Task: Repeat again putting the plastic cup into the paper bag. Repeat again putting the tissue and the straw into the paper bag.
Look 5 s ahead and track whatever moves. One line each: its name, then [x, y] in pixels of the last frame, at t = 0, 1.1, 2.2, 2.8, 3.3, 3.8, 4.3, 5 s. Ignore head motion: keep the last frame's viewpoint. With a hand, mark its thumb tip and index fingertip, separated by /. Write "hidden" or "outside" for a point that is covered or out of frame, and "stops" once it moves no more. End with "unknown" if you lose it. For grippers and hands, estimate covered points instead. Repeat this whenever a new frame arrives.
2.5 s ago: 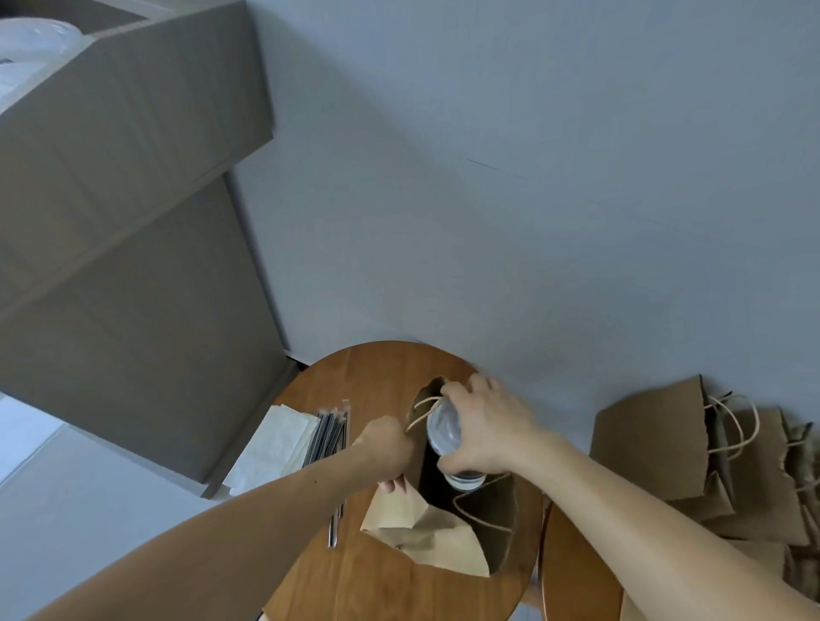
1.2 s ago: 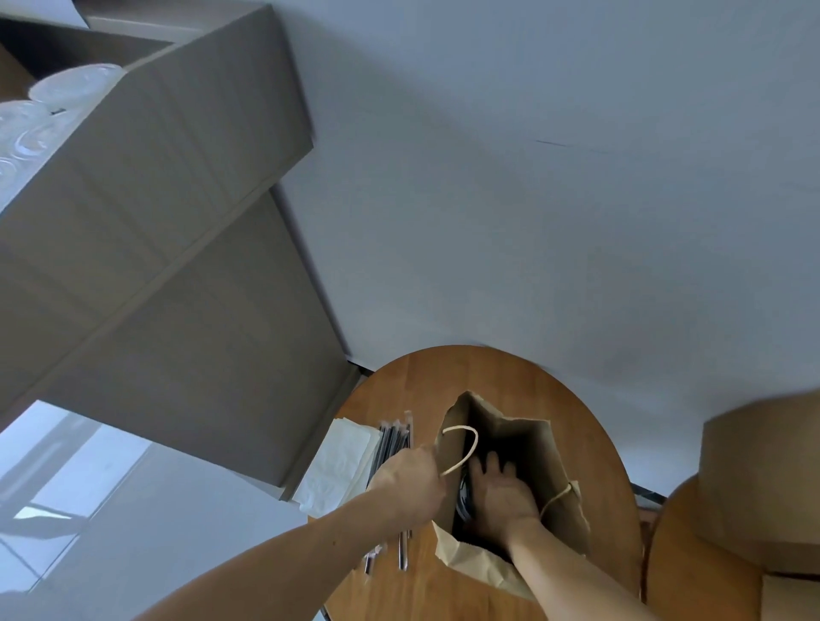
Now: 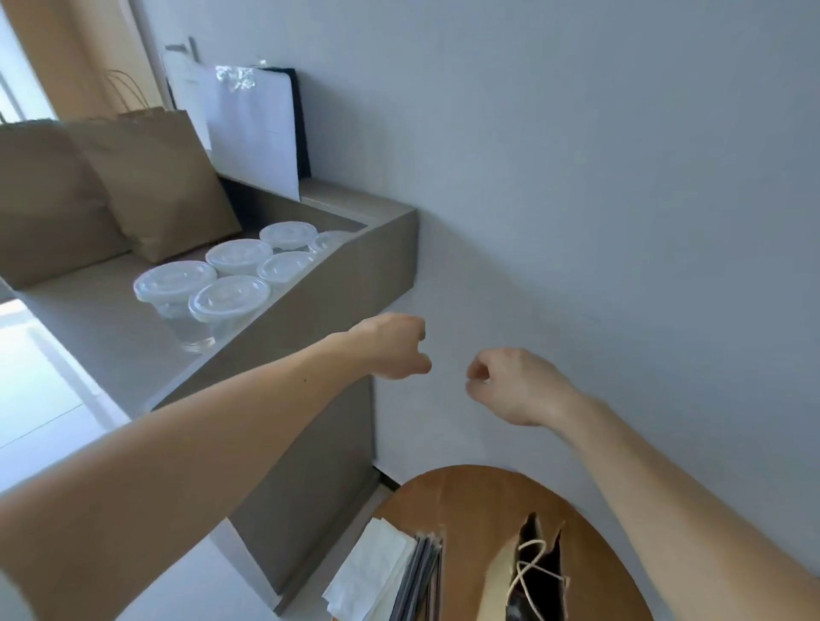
brown paper bag with handles: [525, 579] [525, 579] [525, 579] [525, 579] [525, 579] [525, 579] [525, 579] outside
white folded tissue: [372, 567] [369, 568] [380, 541] [386, 532] [415, 482] [468, 470] [555, 480] [553, 472]
wrapped black straw: hidden hidden [436, 589] [441, 561] [412, 496] [456, 480] [545, 484] [546, 487]
left hand: [426, 357]/[419, 332] [346, 538]/[349, 531] [377, 523]/[379, 527] [384, 511]/[386, 524] [420, 483]/[418, 486] [470, 454]/[476, 456] [543, 453]/[547, 461] [503, 579]/[489, 602]
right hand: [471, 380]/[470, 378] [394, 557]/[396, 573] [434, 600]/[441, 599] [429, 578]/[436, 577] [403, 525]/[407, 520] [462, 484]/[470, 472] [540, 479]/[547, 469] [547, 481]/[554, 481]

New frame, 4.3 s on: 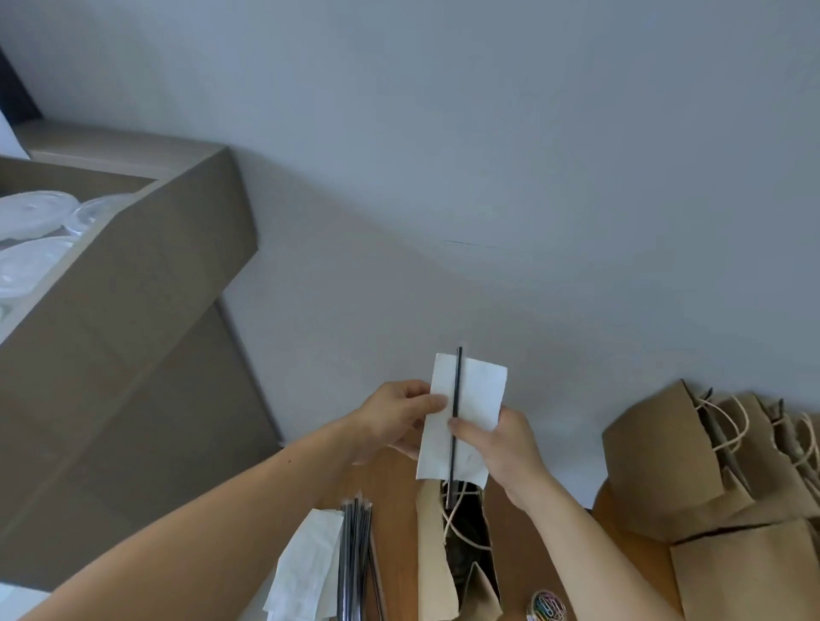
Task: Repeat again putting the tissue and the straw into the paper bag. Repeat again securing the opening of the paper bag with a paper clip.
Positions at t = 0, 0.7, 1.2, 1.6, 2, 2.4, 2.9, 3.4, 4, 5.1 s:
brown paper bag with handles: [464, 553] [468, 552] [464, 547] [462, 540] [464, 542] [452, 548] [457, 540] [467, 538] [482, 522] [489, 519]
white folded tissue: [461, 420] [456, 405] [449, 524] [437, 545] [438, 547] [453, 544] hidden hidden hidden hidden
wrapped black straw: [454, 428] [454, 422] [449, 520] [446, 556] [447, 555] [447, 548] hidden hidden hidden hidden
left hand: [444, 396]/[449, 401] [435, 521]/[428, 546] [416, 520]/[419, 541] [402, 528]/[404, 552] [399, 525]/[400, 553] [423, 523]/[419, 529] [490, 593]/[468, 548] [457, 511]/[452, 531] [483, 474]/[479, 482] [468, 482]/[466, 483]
right hand: [447, 421]/[451, 408] [453, 415]/[459, 411] [455, 522]/[451, 525] [445, 521]/[439, 537] [440, 528]/[441, 529] [445, 473]/[451, 467] [484, 483]/[476, 531] [502, 490]/[497, 451] [521, 475]/[517, 473] [546, 593]/[548, 604]

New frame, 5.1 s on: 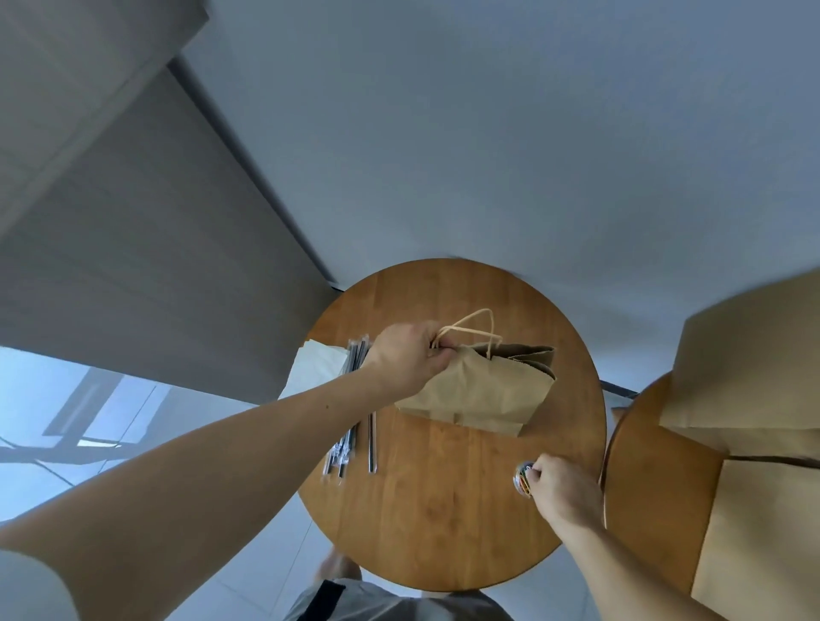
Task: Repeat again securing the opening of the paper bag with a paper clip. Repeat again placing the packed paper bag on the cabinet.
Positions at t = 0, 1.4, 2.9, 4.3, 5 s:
brown paper bag with handles: [479, 387] [452, 398] [454, 392] [458, 391] [158, 335]
small paper clip: [527, 475] [464, 348] [463, 347] [460, 348] [67, 156]
left hand: [449, 345]/[449, 345] [443, 347]/[439, 358] [446, 335]/[445, 345] [384, 360]/[386, 371] outside
right hand: [537, 465]/[537, 474] [452, 355]/[454, 337] [460, 340]/[462, 335] [530, 362]/[526, 361] [282, 153]/[309, 177]

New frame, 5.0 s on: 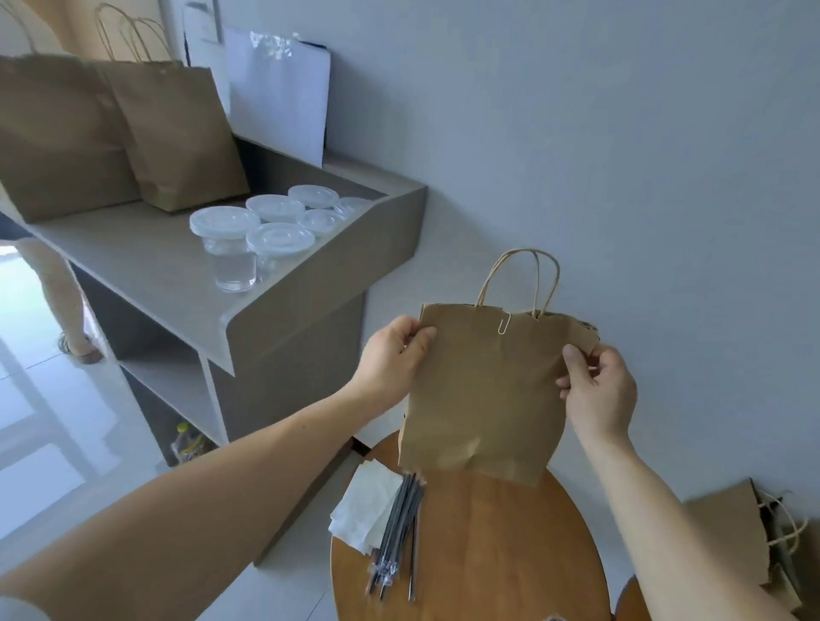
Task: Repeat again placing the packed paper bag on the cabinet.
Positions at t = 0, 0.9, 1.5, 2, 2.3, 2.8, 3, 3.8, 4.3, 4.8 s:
brown paper bag with handles: [492, 391] [19, 54] outside outside [3, 107] [4, 111] [15, 120] [25, 120] outside outside
small paper clip: [504, 325] outside outside outside outside outside outside [1, 57] outside outside
left hand: [429, 330]/[428, 347] outside outside outside outside outside outside outside/[2, 127] [12, 112]/[16, 81] [183, 156]/[206, 129]
right hand: [570, 345]/[571, 354] [217, 10]/[214, 18] [96, 40]/[95, 44] [103, 86]/[105, 89] [106, 93]/[99, 85] [102, 99]/[96, 81] [93, 99]/[99, 79] [93, 90]/[108, 79] [79, 112]/[108, 92] [240, 172]/[279, 151]

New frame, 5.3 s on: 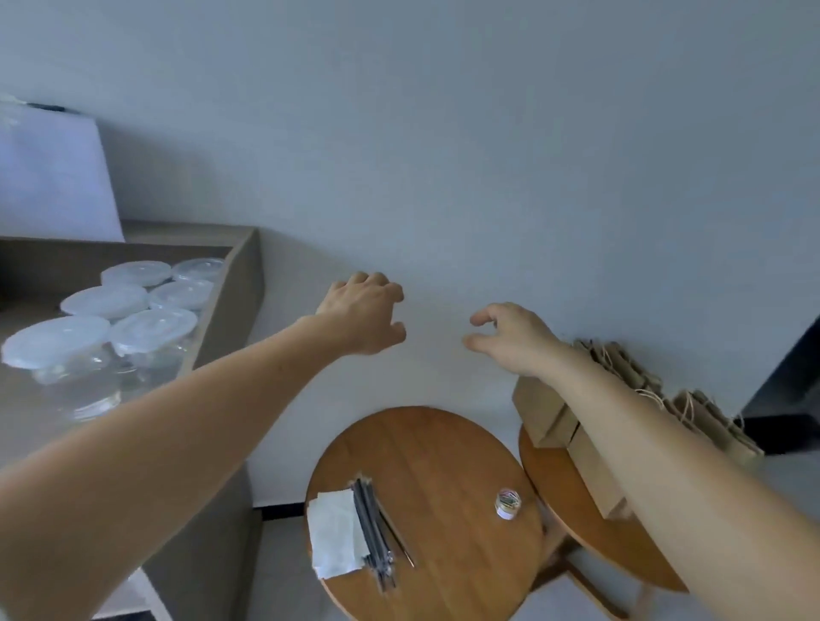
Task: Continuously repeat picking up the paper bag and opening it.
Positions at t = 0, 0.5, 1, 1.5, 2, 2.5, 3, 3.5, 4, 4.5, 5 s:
brown paper bag with handles: [600, 471] [600, 471] [626, 444] [616, 461] [613, 442] [471, 425] [450, 457] [450, 449] [451, 444] [462, 439] [465, 428]
left hand: [406, 323]/[401, 291] [539, 359]/[535, 339] [588, 368]/[583, 355] [586, 402]/[573, 393] [569, 388]/[558, 380] [457, 394]/[446, 388] [448, 441]/[432, 423] [466, 433]/[443, 437] [457, 442]/[454, 449] [442, 435]/[438, 444] [434, 434]/[432, 446]
right hand: [463, 335]/[470, 315] [597, 384]/[606, 386] [658, 409]/[680, 420] [644, 428]/[654, 437] [623, 388]/[635, 394] [498, 390]/[504, 391] [460, 437]/[466, 436] [472, 432]/[472, 435] [459, 430]/[451, 422] [476, 424]/[481, 425] [481, 417]/[484, 416]

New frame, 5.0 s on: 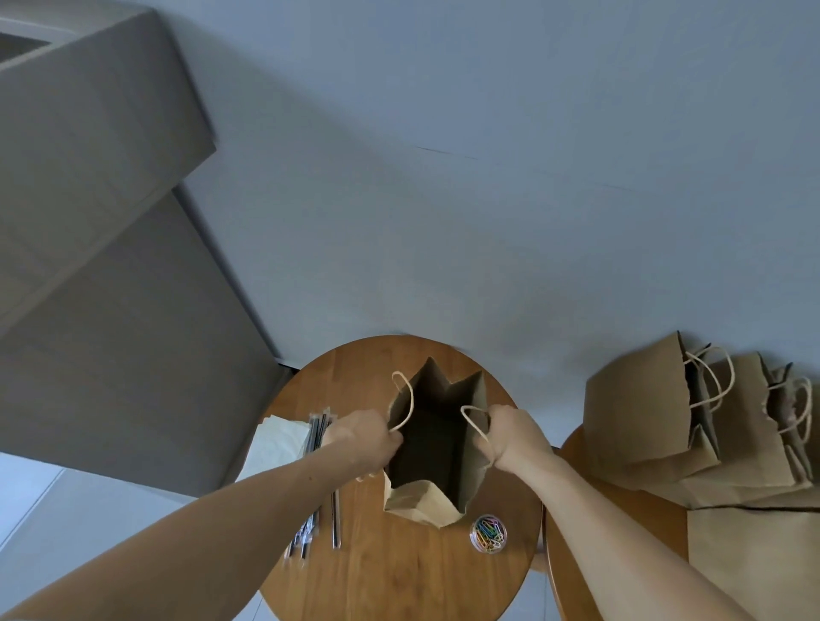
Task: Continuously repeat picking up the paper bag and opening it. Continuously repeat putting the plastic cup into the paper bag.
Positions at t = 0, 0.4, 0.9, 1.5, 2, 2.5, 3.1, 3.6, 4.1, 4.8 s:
brown paper bag with handles: [436, 446] [426, 450] [417, 460] [417, 460] [417, 460] [417, 460] [417, 460] [417, 460] [417, 460] [440, 461]
clear lidded plastic cup: hidden hidden outside outside outside outside outside [463, 301] [457, 347] [464, 424]
left hand: [392, 428]/[378, 447] [404, 455]/[368, 460] [331, 316]/[319, 283] outside outside outside outside [387, 291]/[384, 260] [390, 431]/[402, 379] [402, 420]/[404, 435]
right hand: [476, 433]/[482, 434] [464, 422]/[477, 410] [418, 306]/[425, 281] outside outside outside outside [430, 303]/[459, 223] [442, 357]/[463, 290] [453, 446]/[443, 372]

